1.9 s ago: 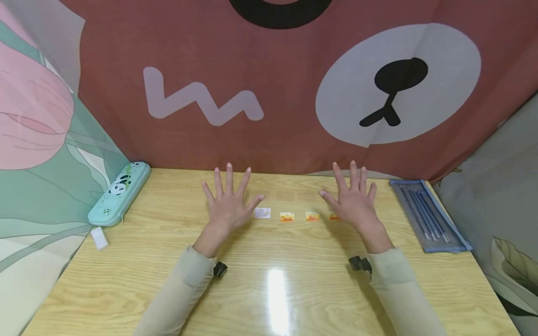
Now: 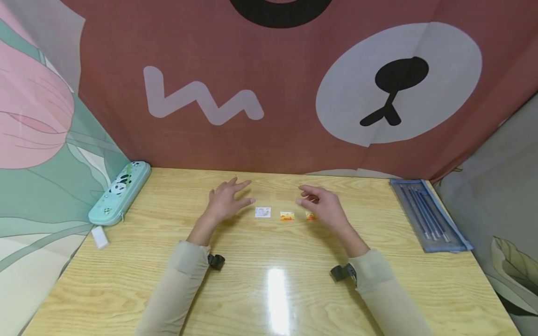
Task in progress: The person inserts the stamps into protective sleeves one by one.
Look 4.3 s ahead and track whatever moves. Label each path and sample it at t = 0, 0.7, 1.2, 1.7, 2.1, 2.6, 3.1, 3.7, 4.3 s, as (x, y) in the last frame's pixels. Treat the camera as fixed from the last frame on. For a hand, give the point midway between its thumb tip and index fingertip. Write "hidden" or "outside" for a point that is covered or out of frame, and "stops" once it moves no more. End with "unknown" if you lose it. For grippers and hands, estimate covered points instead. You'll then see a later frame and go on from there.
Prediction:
right hand: (300, 194) (280, 203) (272, 210) stops

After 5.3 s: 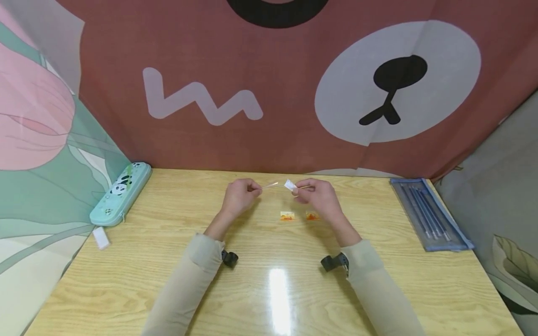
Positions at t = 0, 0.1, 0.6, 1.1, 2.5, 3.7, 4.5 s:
white postage stamp: (291, 186) (293, 186) (300, 185) (303, 184) (302, 187) (296, 189) (297, 188)
clear plastic stamp sleeve: (269, 185) (270, 183) (270, 180) (274, 185) (279, 194) (280, 191) (280, 189)
left hand: (264, 191) (264, 191) (271, 184) (277, 186) stops
right hand: (297, 189) (298, 189) (305, 186) (310, 185) (309, 186) (304, 189) (304, 188)

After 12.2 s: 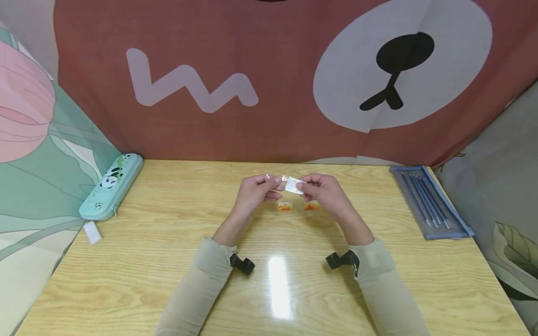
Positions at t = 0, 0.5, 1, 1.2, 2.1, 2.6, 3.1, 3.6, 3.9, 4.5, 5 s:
right hand: (299, 185) (299, 188) (299, 184) (300, 182) (301, 183) (301, 184) (300, 184) (302, 181) (305, 175) stops

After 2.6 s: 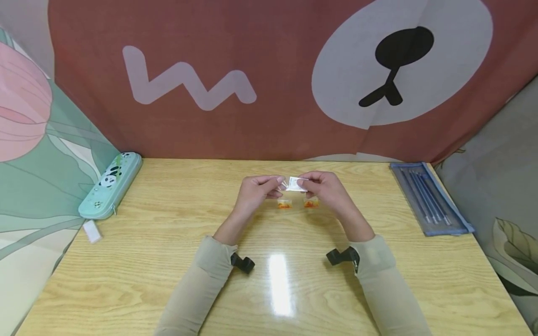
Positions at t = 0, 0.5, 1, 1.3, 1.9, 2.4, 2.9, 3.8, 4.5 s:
white postage stamp: (298, 184) (297, 185) (298, 182) (300, 176) (299, 178) (301, 176) (301, 175) (300, 177) (302, 169)
right hand: (300, 182) (299, 182) (301, 178) (304, 173) (302, 175) (306, 173) (306, 173) (305, 175) (308, 170)

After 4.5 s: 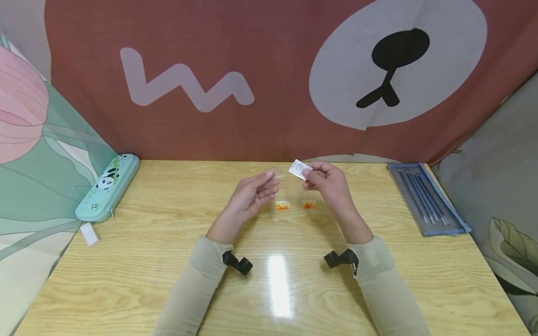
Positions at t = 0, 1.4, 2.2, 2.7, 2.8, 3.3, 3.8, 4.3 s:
white postage stamp: (300, 170) (294, 179) (294, 181) (296, 179) (295, 179) (294, 180) (292, 182) (290, 181)
left hand: (276, 175) (278, 174) (280, 177) (282, 178) stops
right hand: (306, 171) (300, 178) stops

